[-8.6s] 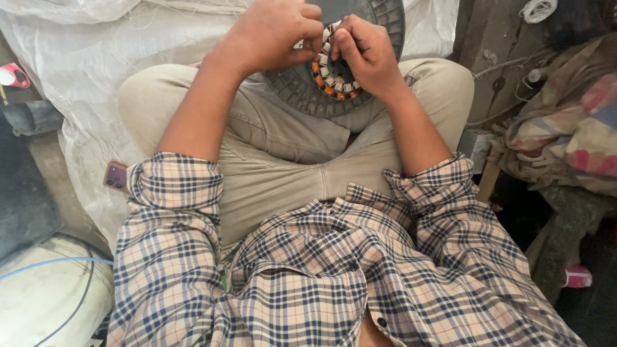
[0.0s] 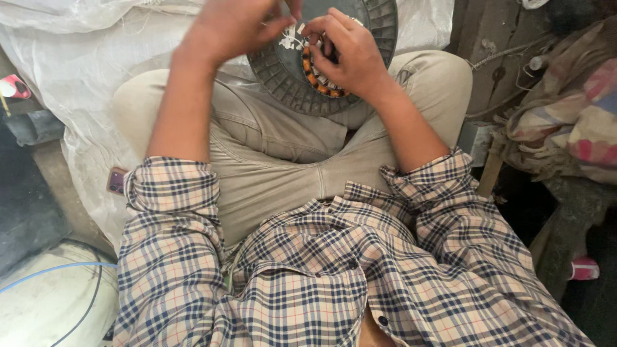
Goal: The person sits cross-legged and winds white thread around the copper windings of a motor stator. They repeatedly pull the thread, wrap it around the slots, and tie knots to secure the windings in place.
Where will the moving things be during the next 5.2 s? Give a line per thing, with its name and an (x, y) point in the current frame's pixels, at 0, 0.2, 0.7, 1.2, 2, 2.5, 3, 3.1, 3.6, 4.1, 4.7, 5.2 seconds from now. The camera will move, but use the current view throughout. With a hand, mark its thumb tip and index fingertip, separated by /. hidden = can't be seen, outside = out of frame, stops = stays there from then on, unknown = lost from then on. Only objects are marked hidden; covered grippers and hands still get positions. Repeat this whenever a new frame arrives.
white thread: hidden (302, 34) (305, 40) (308, 45) (314, 47) (312, 43) (302, 23) (303, 24) (312, 20) (317, 23) (323, 26) (281, 8)
right hand: (313, 46)/(311, 34) (316, 43)/(318, 31) (320, 36)/(324, 25) (313, 44)/(320, 23) (306, 55)/(323, 20) (317, 52)/(318, 37) (322, 45)/(327, 49) (323, 44)/(329, 47) (326, 42)/(334, 42) (326, 38)/(332, 38) (326, 40)/(332, 39) (325, 48)/(325, 47)

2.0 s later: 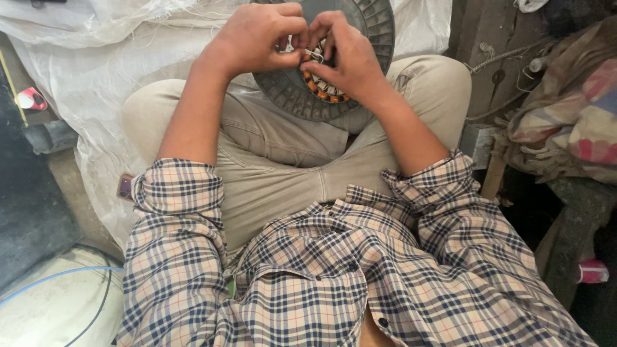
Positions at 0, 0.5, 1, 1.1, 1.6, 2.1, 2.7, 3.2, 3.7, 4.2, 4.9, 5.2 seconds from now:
white thread: (312, 55) (310, 51) (300, 32) (301, 33) (310, 29) (315, 32) (321, 35) (280, 19) (285, 32) (268, 21) (317, 41) (313, 36)
left hand: (304, 55)/(293, 45) (304, 49)/(294, 40) (295, 28)/outside (301, 37)/outside (303, 12)/(288, 5) (321, 31)/(306, 13) (321, 41)/(312, 36) outside (272, 2)/(265, 18) outside (306, 30)/(304, 1) (308, 29)/(300, 20)
right hand: (305, 62)/(320, 29) (315, 59)/(316, 45) (319, 53)/(325, 56) (320, 52)/(326, 54) (323, 50)/(331, 49) (324, 46)/(330, 46) (323, 47)/(330, 47) (322, 55)/(323, 54) (334, 47)/(334, 66) (326, 53)/(333, 65) (330, 48)/(332, 22) (327, 47)/(329, 28)

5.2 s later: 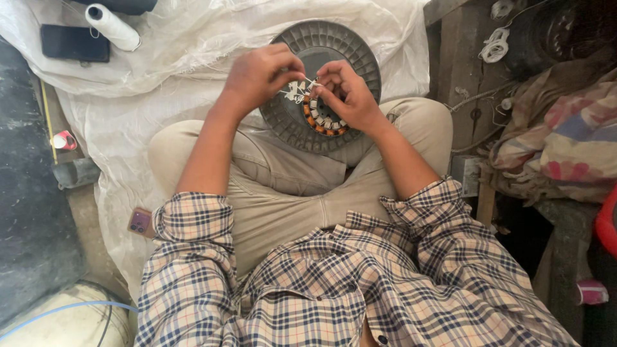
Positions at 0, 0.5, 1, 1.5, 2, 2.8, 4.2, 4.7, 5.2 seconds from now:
white thread: (308, 82) (294, 75) (276, 69) (265, 57) (357, 31) (307, 76) (269, 59) (278, 70) (331, 70)
left hand: (304, 77)/(297, 70) (284, 55)/(276, 51) (229, 22)/(233, 22) (158, 5)/(157, 15) (133, 7)/(131, 26) outside unknown
right hand: (321, 90)/(322, 75) (315, 94)/(313, 74) (305, 102)/(304, 85) (333, 89)/(333, 97) (474, 42)/(451, 60) (568, 44)/(577, 35) (368, 74)/(351, 81) (355, 56)/(353, 52) (323, 115)/(316, 93)

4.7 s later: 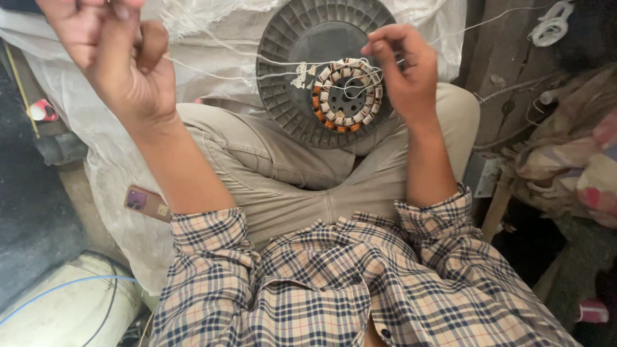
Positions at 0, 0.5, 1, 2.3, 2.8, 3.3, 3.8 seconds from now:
white thread: (280, 63) (347, 72) (315, 56) (316, 61) (345, 82) (362, 66) (341, 54)
left hand: (128, 16)/outside (289, 90)/(286, 92) (172, 19)/(161, 5) (274, 48)/(279, 38) (328, 58)/(315, 62) (367, 78)/(358, 47) (337, 76)/(331, 11)
right hand: (377, 44)/(375, 38) (332, 123)/(326, 91) unknown

